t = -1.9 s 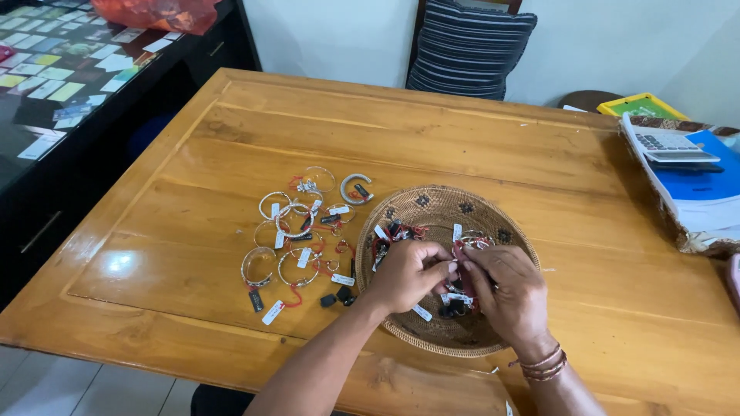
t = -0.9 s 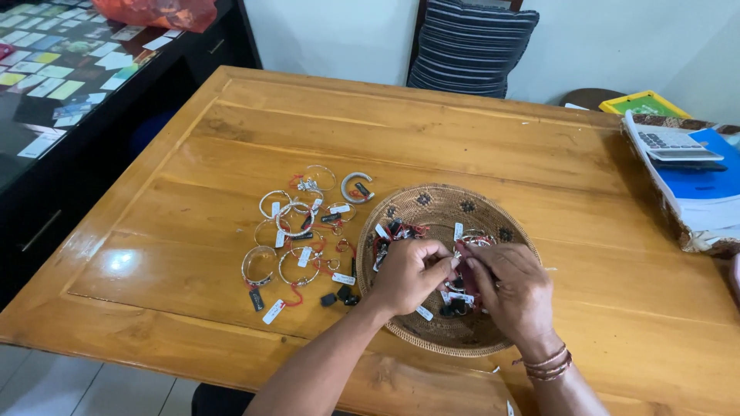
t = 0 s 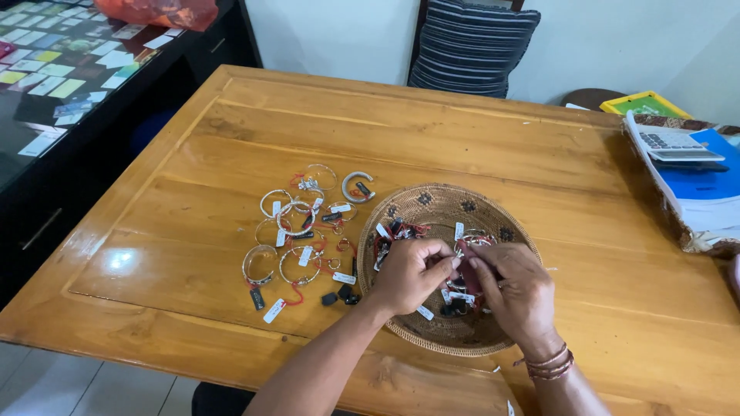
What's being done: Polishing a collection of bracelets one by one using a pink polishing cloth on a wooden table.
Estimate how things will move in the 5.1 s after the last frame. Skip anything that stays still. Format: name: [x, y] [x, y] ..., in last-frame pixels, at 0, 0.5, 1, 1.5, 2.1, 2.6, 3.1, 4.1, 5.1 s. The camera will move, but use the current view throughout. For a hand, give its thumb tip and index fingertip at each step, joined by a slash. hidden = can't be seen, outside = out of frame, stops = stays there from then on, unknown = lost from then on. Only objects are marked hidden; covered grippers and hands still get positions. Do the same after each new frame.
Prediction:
pink polishing cloth: [469, 272] [473, 281] [478, 283] [479, 278] [466, 282] [464, 277] [461, 283] [463, 281] [457, 280]
left hand: [461, 260]/[456, 274] [456, 265]/[458, 273] [464, 263]/[462, 271] [459, 257]/[459, 264] [456, 255]/[464, 256] [453, 255]/[457, 243] [457, 258]/[455, 262] [445, 266]/[458, 246] [450, 261]/[452, 271]
right hand: [474, 261]/[475, 246] [473, 265]/[467, 257] [486, 262]/[474, 293] [492, 260]/[475, 283] [477, 267]/[465, 288] [475, 265]/[461, 286] [472, 271]/[469, 293] [476, 270]/[468, 290] [460, 284]/[459, 271]

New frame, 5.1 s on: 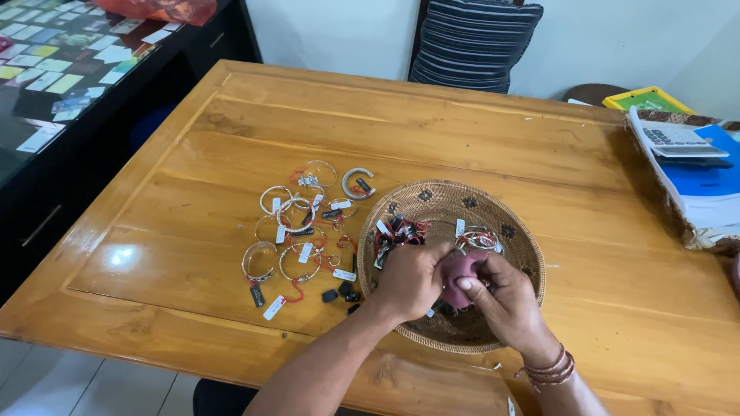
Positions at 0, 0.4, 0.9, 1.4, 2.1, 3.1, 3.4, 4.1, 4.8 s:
pink polishing cloth: [458, 277] [460, 277] [462, 271] [458, 275] [466, 259] [471, 257] [484, 252] [496, 262] [495, 256]
thin silver bangle: [453, 253] [454, 254] [446, 242] [446, 242] [318, 187] [337, 186] [340, 189] stops
round woven basket: [451, 265] [451, 265] [451, 265] [451, 265] [451, 265] [451, 265] [451, 265] [452, 265] [451, 247]
left hand: [451, 259]/[453, 269] [448, 263]/[448, 270] [435, 236]/[439, 237] [432, 232]/[435, 228] [305, 186]/[311, 171] [323, 183]/[335, 191] [319, 186]/[331, 174] [376, 207]/[366, 200] [383, 211]/[378, 205]
right hand: [461, 282]/[460, 269] [465, 285]/[465, 291] [463, 273]/[456, 285] [453, 282]/[451, 287] [468, 270]/[482, 286] [470, 267]/[477, 273] [485, 265]/[481, 260] [510, 266]/[500, 257] [507, 256]/[500, 252]

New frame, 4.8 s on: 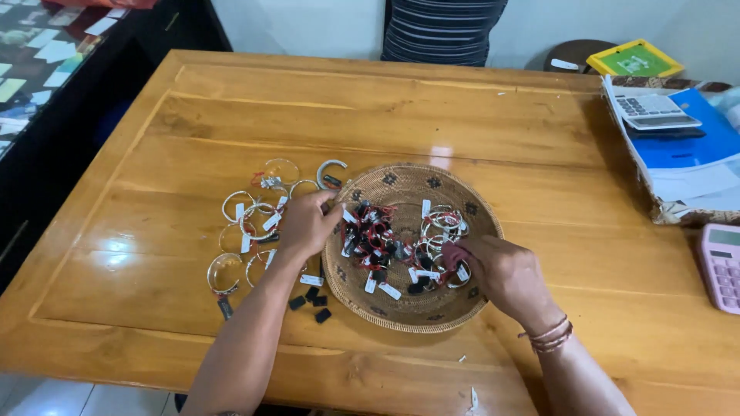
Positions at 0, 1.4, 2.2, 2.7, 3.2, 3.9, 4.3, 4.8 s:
pink polishing cloth: [454, 255] [456, 235] [452, 242] [455, 231] [449, 213] [421, 229] [434, 236] [449, 254]
patterned silver cuff bracelet: hidden [419, 252] [418, 240] [410, 215] [397, 207] [400, 235] [418, 243] [432, 252]
left hand: [346, 212]/[342, 204] [411, 272]/[410, 275] [412, 251]/[415, 245] [404, 234]/[402, 238] [386, 227]/[394, 235] [404, 236]/[403, 249] [409, 259]/[412, 258] [413, 264]/[420, 266]
right hand: [466, 255]/[459, 250] [471, 243]/[479, 241] [463, 250]/[472, 249] [481, 232]/[466, 247] [448, 211]/[436, 212] [407, 231]/[412, 240] [433, 234]/[428, 242] [450, 243]/[441, 243]

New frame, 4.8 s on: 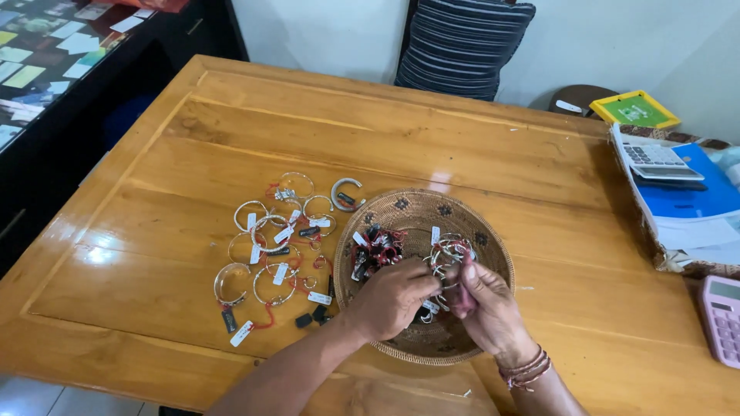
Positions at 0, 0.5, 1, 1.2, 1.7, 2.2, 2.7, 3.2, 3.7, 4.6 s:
pink polishing cloth: [465, 284] [475, 298] [471, 301] [478, 299] [465, 301] [477, 302] [461, 293] [464, 305] [454, 286] [478, 271]
patterned silver cuff bracelet: [447, 281] [459, 300] [453, 306] [462, 306] [452, 310] [464, 307] [447, 310] [457, 309] [440, 301] [451, 299]
left hand: [427, 292]/[434, 294] [438, 303]/[446, 306] [443, 308]/[447, 308] [441, 311]/[445, 313] [443, 313]/[444, 315] [447, 314]/[448, 315] [453, 312]/[437, 322] [452, 309]/[444, 321] [444, 294]/[435, 310] [448, 308]/[439, 311]
right hand: [467, 273]/[458, 273] [476, 267]/[455, 284] [471, 274]/[459, 299] [483, 264]/[458, 295] [468, 279]/[459, 308] [486, 262]/[463, 297] [448, 293]/[452, 292] [474, 263]/[447, 286] [447, 287]/[437, 269] [472, 281]/[449, 283]

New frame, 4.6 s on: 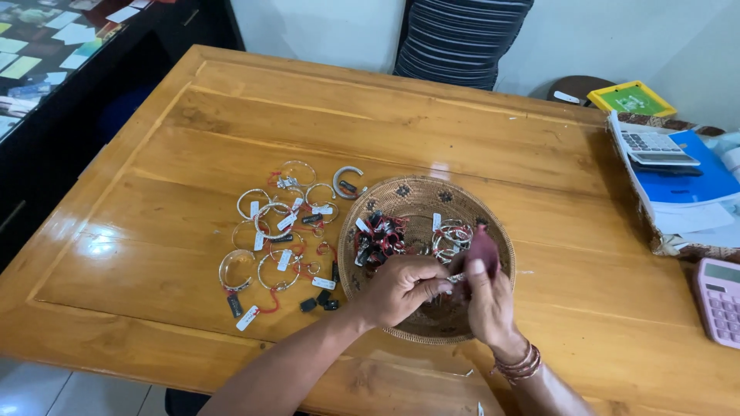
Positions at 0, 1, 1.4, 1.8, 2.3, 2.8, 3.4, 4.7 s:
pink polishing cloth: [481, 253] [482, 242] [449, 274] [450, 278] [454, 276] [477, 252] [451, 271] [440, 270]
patterned silver cuff bracelet: [456, 280] [457, 272] [442, 281] [438, 285] [443, 273] [455, 263] [441, 242] [429, 243]
left hand: [452, 288]/[444, 291] [451, 281]/[443, 289] [448, 276]/[438, 290] [452, 284]/[461, 279] [451, 277]/[461, 284] [444, 271]/[444, 282] [430, 251]/[430, 231] [413, 239]/[436, 232]
right hand: [475, 262]/[453, 266] [478, 260]/[469, 231] [466, 274]/[462, 240] [467, 278]/[458, 245] [464, 278]/[452, 250] [475, 270]/[459, 245] [457, 277]/[452, 276] [452, 275]/[443, 258]

